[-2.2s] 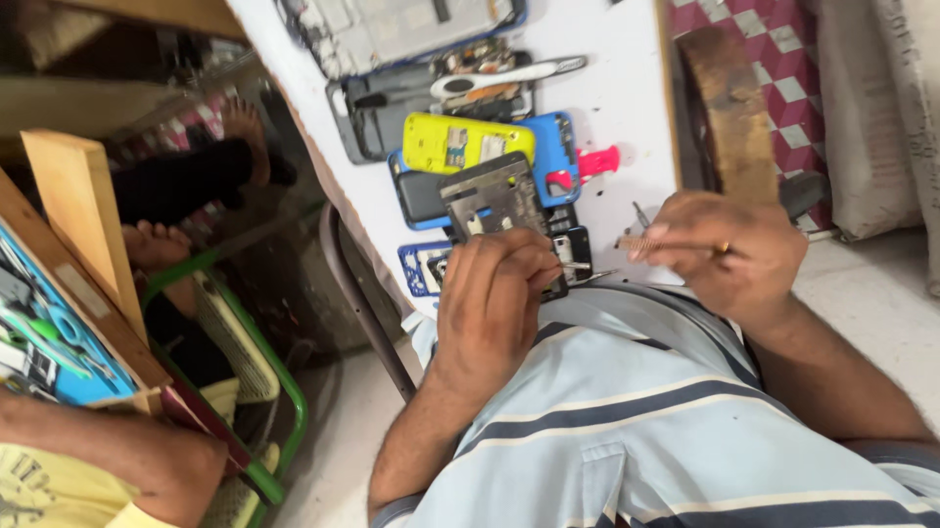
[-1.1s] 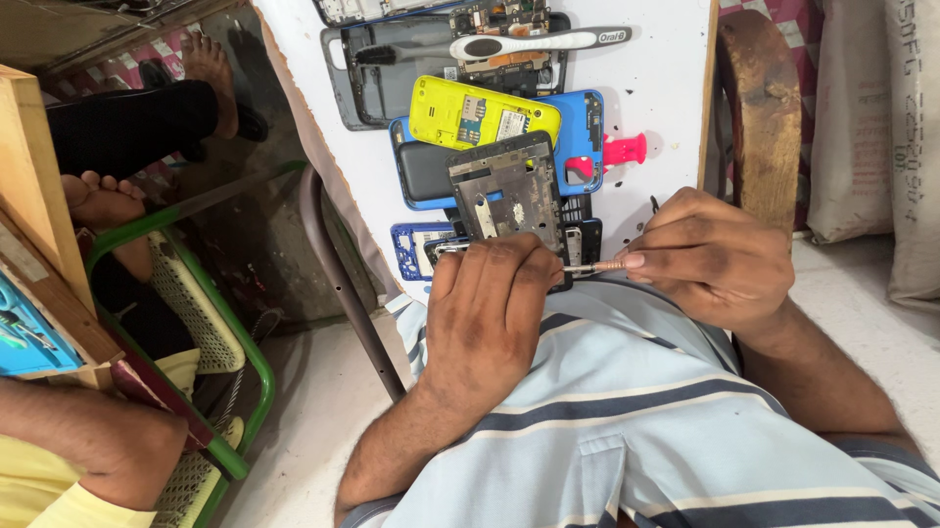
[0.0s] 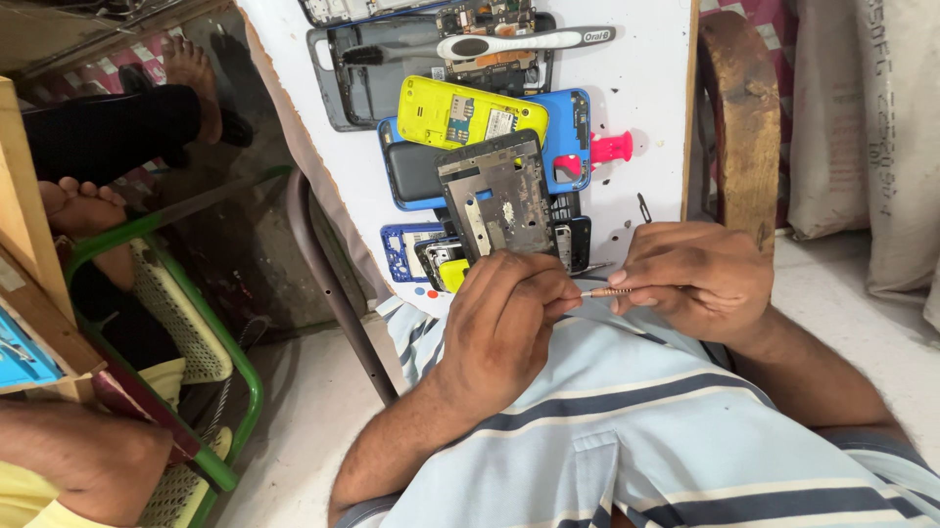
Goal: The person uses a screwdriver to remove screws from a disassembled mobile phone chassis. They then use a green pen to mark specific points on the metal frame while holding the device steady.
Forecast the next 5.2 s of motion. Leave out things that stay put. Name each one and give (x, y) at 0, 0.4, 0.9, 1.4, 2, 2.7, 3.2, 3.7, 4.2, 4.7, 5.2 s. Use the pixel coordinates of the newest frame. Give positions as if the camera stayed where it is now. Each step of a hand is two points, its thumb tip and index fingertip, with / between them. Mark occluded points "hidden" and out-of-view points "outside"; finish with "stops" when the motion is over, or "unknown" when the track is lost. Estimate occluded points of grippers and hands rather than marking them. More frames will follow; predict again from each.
copper-colored screwdriver: (632, 290) (624, 287) (636, 270) (611, 216) (536, 207) (526, 196) (522, 188) (532, 178) (535, 179) (531, 179) (522, 189)
left hand: (575, 296)/(562, 288) (566, 295)/(553, 289) (565, 311)/(551, 299) (534, 307)/(523, 271) (499, 257)/(458, 212) (497, 250)/(461, 212) (496, 242)/(462, 213) (497, 240)/(467, 220) (497, 240)/(468, 221) (497, 236)/(468, 222) (496, 236)/(470, 230)
right hand: (634, 303)/(623, 276) (606, 298)/(611, 278) (632, 290)/(685, 226) (593, 234)/(657, 157) (532, 207)/(551, 179) (521, 200)/(532, 158) (514, 194)/(521, 154) (524, 189)/(539, 119) (525, 191)/(548, 133) (528, 192)/(552, 130) (516, 192)/(517, 169)

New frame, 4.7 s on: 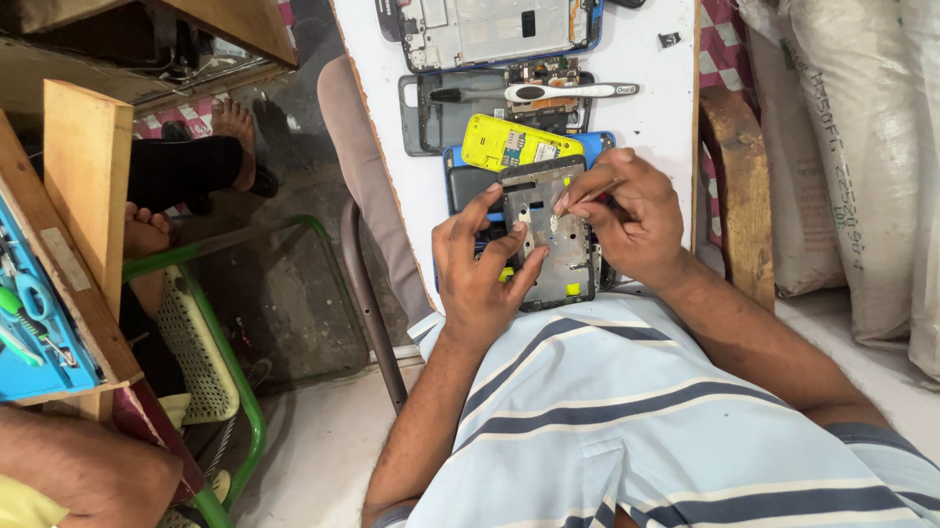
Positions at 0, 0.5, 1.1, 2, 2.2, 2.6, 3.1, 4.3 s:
left hand: (544, 251)/(521, 235) (541, 251)/(520, 244) (543, 252)/(519, 246) (538, 254)/(514, 242) (536, 254)/(514, 242) (535, 262)/(514, 252) stops
right hand: (579, 208)/(616, 149) (567, 209)/(585, 179) (572, 206)/(588, 184) (574, 197)/(577, 177) (576, 197)/(601, 173) (579, 197)/(614, 168) (574, 205)/(598, 177) (580, 198)/(604, 172)

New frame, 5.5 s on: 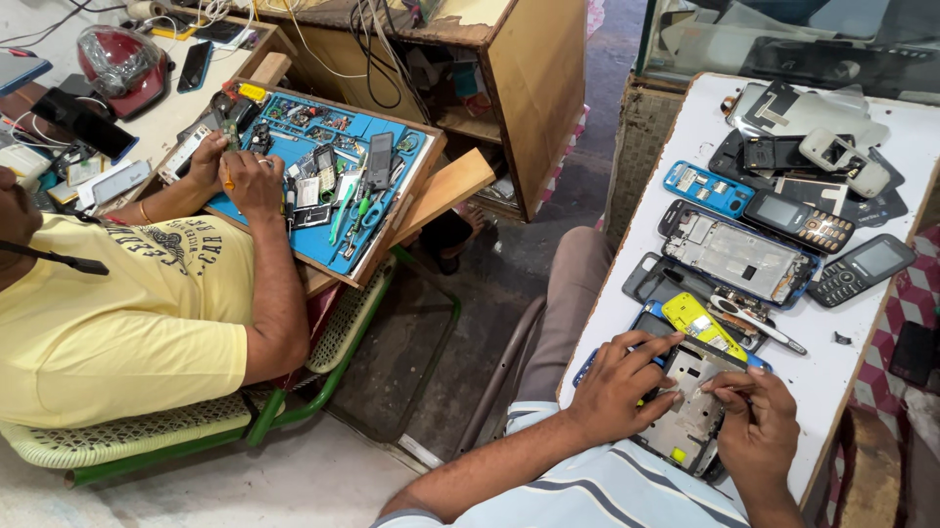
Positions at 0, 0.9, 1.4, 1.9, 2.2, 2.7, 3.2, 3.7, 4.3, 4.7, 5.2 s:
copper-colored screwdriver: (731, 389) (729, 388) (733, 387) (730, 385) (730, 385) (744, 386) (736, 388) (764, 387) (776, 392) (777, 395) (819, 422)
right hand: (723, 389)/(753, 365) (721, 390)/(744, 360) (727, 388)/(759, 362) (721, 390)/(746, 364) (720, 390)/(742, 362) (730, 391)/(771, 360) (726, 388)/(759, 367) (742, 387)/(784, 372) (748, 396)/(804, 378) (751, 399)/(815, 380) (798, 423)/(875, 419)

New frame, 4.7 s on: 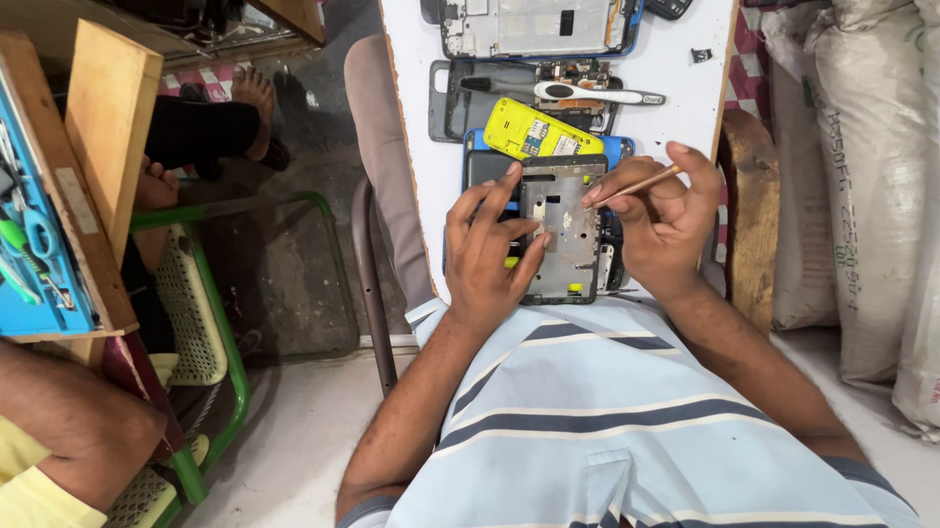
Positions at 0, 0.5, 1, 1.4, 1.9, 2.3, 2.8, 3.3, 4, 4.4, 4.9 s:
copper-colored screwdriver: (634, 186) (686, 185) (694, 155) (689, 173) (684, 194) (669, 179) stops
green and black screwdriver: (12, 235) (12, 235) (12, 235) (12, 235) (12, 235) outside (416, 192) (574, 215) (585, 217) (650, 178) (634, 190)
left hand: (548, 237)/(530, 229) (537, 242)/(533, 217) (444, 228)/(443, 214) (168, 245)/(162, 246) (60, 248)/(32, 254) (32, 265)/(23, 277) (440, 250)/(447, 240) (531, 280)/(531, 267) (539, 269)/(531, 269) (552, 266)/(512, 212) (549, 241)/(519, 198)
right hand: (612, 201)/(668, 146) (669, 196)/(746, 149) (670, 193)/(697, 147) (639, 233)/(650, 198) (656, 232)/(667, 201) (672, 228)/(680, 200) (584, 243)/(587, 171) (557, 230)/(571, 162) (574, 240)/(606, 169) (628, 194)/(694, 124) (613, 195)/(668, 150)

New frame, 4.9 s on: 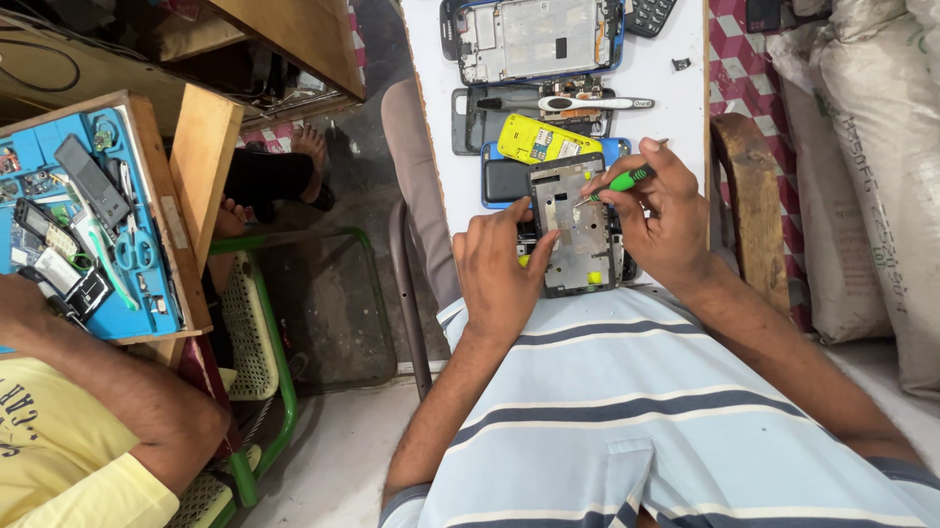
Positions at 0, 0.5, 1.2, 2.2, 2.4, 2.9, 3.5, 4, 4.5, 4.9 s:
gray metal phone chassis with black rim: (574, 224) (579, 245) (489, 274) (549, 284) (520, 289) (527, 279) (525, 275) (529, 262) stops
green and black screwdriver: (623, 182) (660, 217) (909, 227) (686, 281) (605, 290) (633, 316) (568, 278) (551, 267) stops
left hand: (556, 238)/(525, 201) (559, 253)/(556, 226) (469, 257)/(473, 237) (553, 290)/(570, 245) (523, 293)/(535, 242) (532, 286)/(535, 250) (511, 270)/(539, 237) (513, 260)/(542, 228) (518, 265)/(547, 232) (521, 263)/(547, 232)
right hand: (608, 190)/(644, 142) (643, 230)/(707, 173) (921, 240)/(901, 228) (656, 279)/(675, 260) (618, 311)/(616, 290) (609, 311)/(588, 279) (596, 311)/(566, 278) (596, 305)/(555, 265) stops

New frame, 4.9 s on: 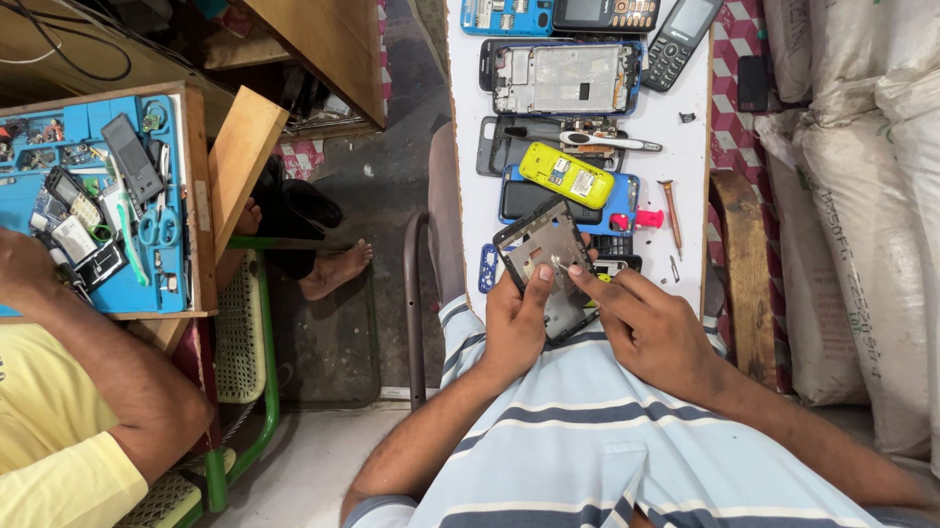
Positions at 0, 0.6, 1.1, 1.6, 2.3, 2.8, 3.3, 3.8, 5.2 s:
gray metal phone chassis with black rim: (552, 268) (550, 266) (552, 263) (561, 260) (555, 273) (561, 272) (565, 271) (561, 279) (602, 290)
green and black screwdriver: (567, 270) (565, 271) hidden hidden hidden hidden hidden (632, 327) (781, 252)
left hand: (547, 265)/(571, 241) (543, 261)/(567, 231) (550, 263)/(574, 236) (556, 263)/(572, 256) (548, 269)/(571, 248) (554, 272)/(574, 254) (558, 275)/(569, 264) (554, 272)/(570, 257) (584, 248)/(639, 259)
right hand: (605, 310)/(575, 267) (605, 314)/(576, 271) (605, 318)/(571, 261) (604, 311)/(566, 257) (606, 316)/(575, 261) (605, 317)/(575, 261) (605, 316)/(576, 258) (598, 316)/(584, 270) (727, 274)/(720, 259)

